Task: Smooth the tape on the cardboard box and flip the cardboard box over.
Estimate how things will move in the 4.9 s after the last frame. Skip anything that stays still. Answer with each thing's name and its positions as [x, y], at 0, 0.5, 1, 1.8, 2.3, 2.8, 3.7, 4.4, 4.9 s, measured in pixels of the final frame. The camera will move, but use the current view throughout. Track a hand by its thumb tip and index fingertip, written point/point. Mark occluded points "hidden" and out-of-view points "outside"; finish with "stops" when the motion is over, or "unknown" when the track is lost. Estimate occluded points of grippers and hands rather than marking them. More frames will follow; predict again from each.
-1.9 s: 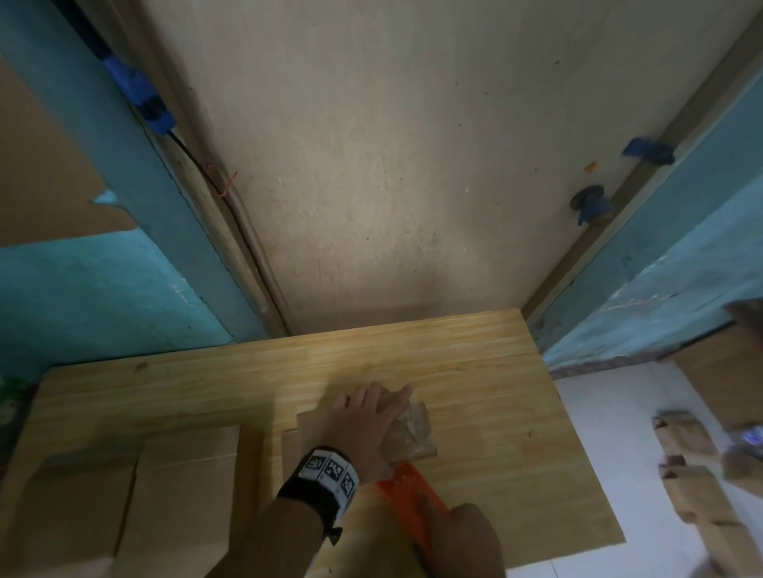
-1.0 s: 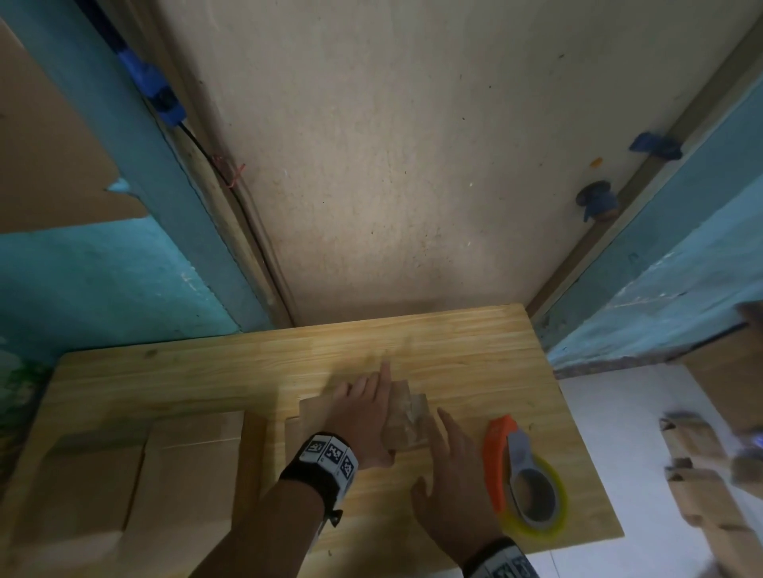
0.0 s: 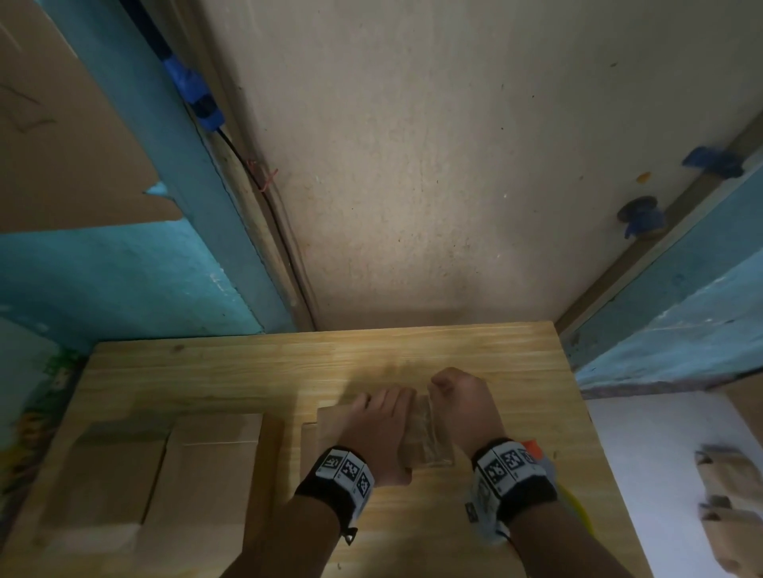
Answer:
left hand: [410, 471]/[408, 387] [410, 472]/[410, 389] [411, 470]/[410, 389] [409, 469]/[408, 388] [410, 468]/[409, 384] [431, 441]/[412, 386] [444, 465]/[430, 396] stops
right hand: [431, 385]/[430, 385] [434, 386]/[436, 388] [435, 394]/[433, 393] [441, 410]/[443, 394] [453, 407]/[431, 392] [428, 416]/[431, 403] [443, 417]/[438, 385] [445, 485]/[424, 445] [446, 459]/[447, 460]

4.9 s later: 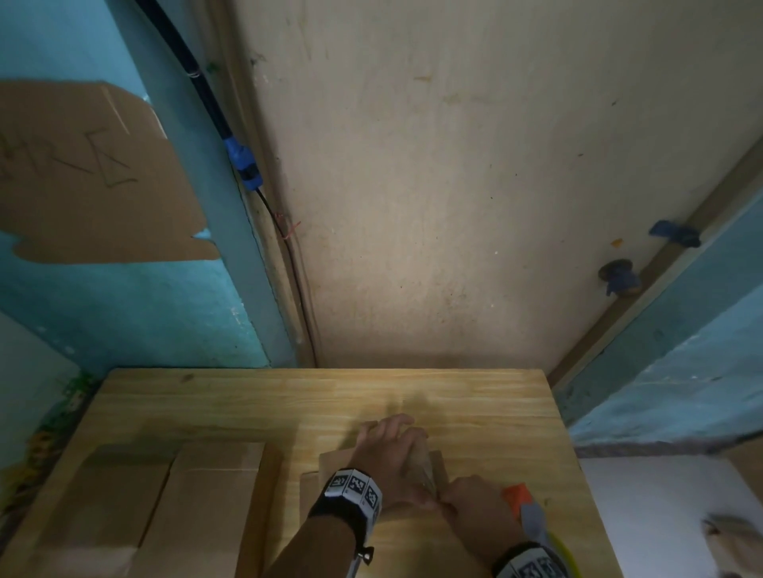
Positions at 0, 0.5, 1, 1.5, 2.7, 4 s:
small brown cardboard box: [373, 477] [371, 478] [372, 480] [368, 479] [388, 468] [382, 471]
orange tape dispenser with clear tape roll: [534, 534] [534, 534] [534, 534] [534, 534] [466, 478] [385, 499]
left hand: [433, 504]/[427, 433] [432, 503]/[427, 433] [433, 502]/[425, 432] [435, 502]/[414, 418] [392, 505]/[353, 429] [363, 517]/[351, 483]
right hand: [439, 497]/[440, 500] [438, 482]/[448, 503] [427, 526]/[427, 521] [428, 541]/[413, 507] [487, 443]/[489, 455] [390, 471]/[409, 481]

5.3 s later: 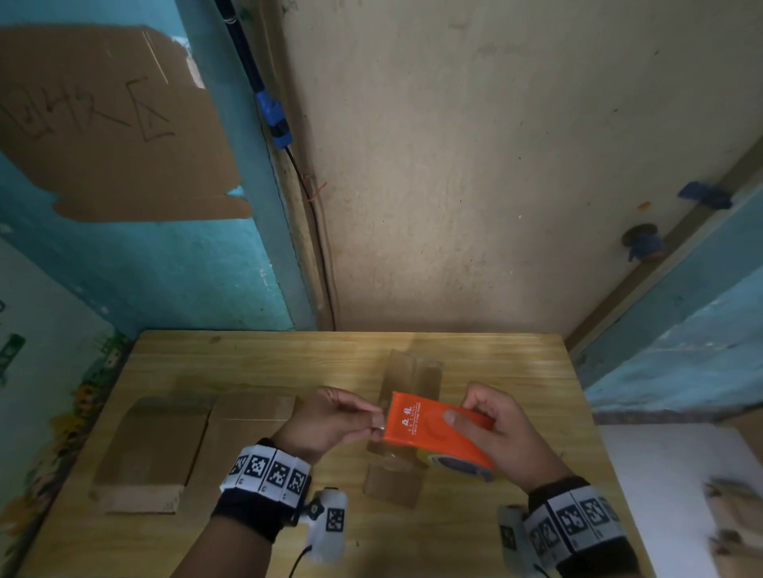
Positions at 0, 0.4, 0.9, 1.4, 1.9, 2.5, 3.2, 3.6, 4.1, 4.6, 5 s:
small brown cardboard box: [403, 427] [403, 427] [403, 427] [403, 427] [403, 427] [403, 427] [403, 427] [403, 423] [387, 424] stops
orange tape dispenser with clear tape roll: [444, 436] [462, 431] [479, 459] [489, 479] [488, 464] [488, 479] [478, 479] [482, 479] [459, 478] [473, 484] [472, 486]
left hand: [381, 419]/[381, 414] [360, 418]/[361, 416] [365, 440]/[362, 439] [344, 457]/[344, 456] [350, 431]/[347, 432] [353, 447]/[352, 452] [362, 451]/[364, 457] [379, 458]/[363, 452] [419, 422]/[419, 389] [423, 435]/[417, 392] [424, 439]/[417, 391]
right hand: [447, 412]/[463, 423] [464, 408]/[481, 417] [481, 440]/[479, 436] [488, 462]/[495, 473] [490, 449]/[495, 461] [485, 461]/[493, 474] [474, 462]/[484, 474] [480, 462]/[492, 476] [455, 456]/[464, 469] [474, 464]/[481, 476] [470, 478]/[496, 498]

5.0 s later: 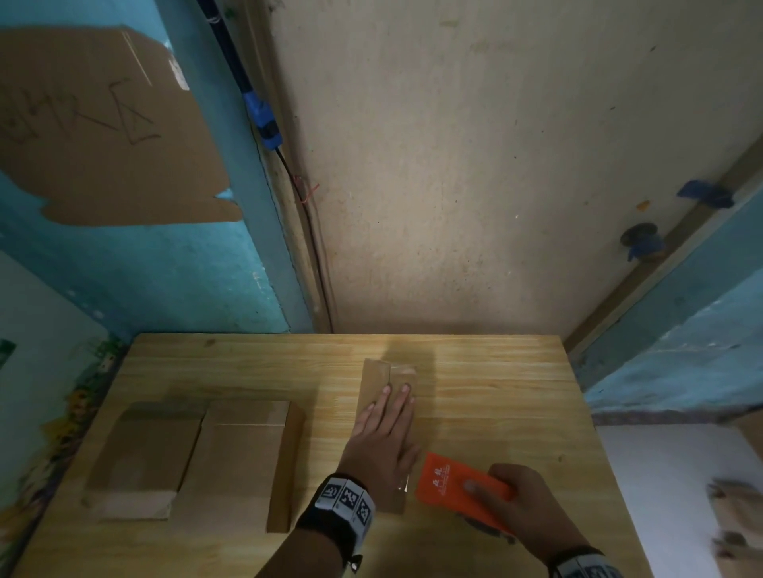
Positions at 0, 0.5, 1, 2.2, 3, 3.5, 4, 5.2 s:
orange tape dispenser with clear tape roll: [467, 492] [477, 490] [457, 477] [439, 487] [496, 471] stops
left hand: [419, 444]/[412, 395] [418, 445]/[413, 398] [430, 467]/[412, 397] [429, 469]/[410, 398] [377, 448]/[348, 428] [358, 463]/[340, 483] [361, 473]/[361, 492] [368, 448]/[375, 395]
right hand: [465, 484]/[492, 504] [474, 481]/[502, 500] [429, 460]/[464, 465] [420, 460]/[453, 480] [383, 485]/[403, 495] [396, 474]/[407, 491] [400, 478]/[404, 498] [395, 456]/[387, 400]

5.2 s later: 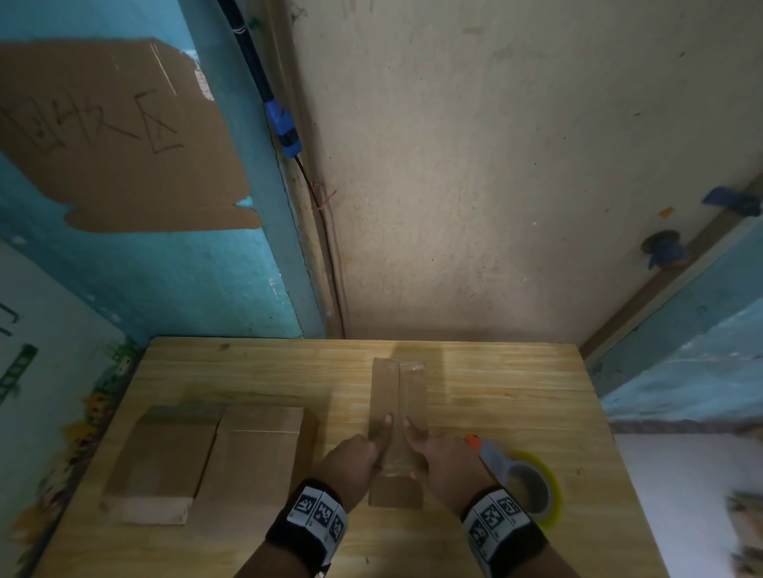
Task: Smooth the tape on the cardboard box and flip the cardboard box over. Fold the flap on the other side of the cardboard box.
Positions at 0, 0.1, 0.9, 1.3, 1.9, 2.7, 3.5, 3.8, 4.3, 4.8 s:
small brown cardboard box: [397, 429] [398, 430] [397, 430] [397, 432] [389, 413] [389, 423] [386, 433] [385, 435] [381, 424] [383, 425]
left hand: [384, 458]/[391, 403] [384, 457]/[391, 403] [364, 466]/[389, 410] [370, 471]/[388, 410] [364, 405]/[371, 419] [351, 448]/[365, 426] [390, 435]/[374, 459] [383, 459]/[382, 452] [382, 458]/[376, 391] [382, 447]/[375, 402]
right hand: [411, 467]/[403, 409] [414, 465]/[404, 411] [418, 468]/[403, 408] [416, 458]/[404, 407] [414, 467]/[426, 410] [425, 442]/[443, 424] [446, 413]/[437, 410] [445, 426]/[444, 423] [412, 426]/[435, 386] [414, 439]/[432, 386]

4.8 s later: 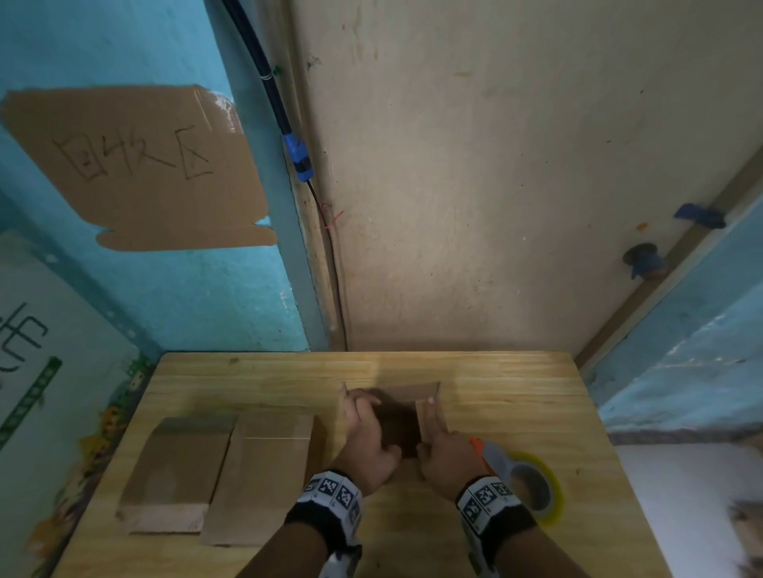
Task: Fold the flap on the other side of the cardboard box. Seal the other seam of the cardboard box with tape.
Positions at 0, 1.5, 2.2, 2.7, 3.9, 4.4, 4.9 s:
small brown cardboard box: [391, 427] [394, 442] [400, 449] stops
orange tape dispenser with clear tape roll: [519, 480] [487, 460] [425, 416] [407, 419] [403, 422] [412, 424] [405, 431]
left hand: [391, 448]/[382, 406] [392, 442]/[401, 418] [398, 436]/[403, 427] [391, 429]/[390, 405] [358, 439]/[352, 412] [303, 423]/[289, 410] [330, 465]/[327, 446]
right hand: [420, 441]/[435, 390] [456, 446]/[494, 424] [413, 379]/[433, 412] [409, 413]/[431, 402] [405, 414]/[430, 428] [418, 418]/[439, 432] [408, 423]/[431, 434]

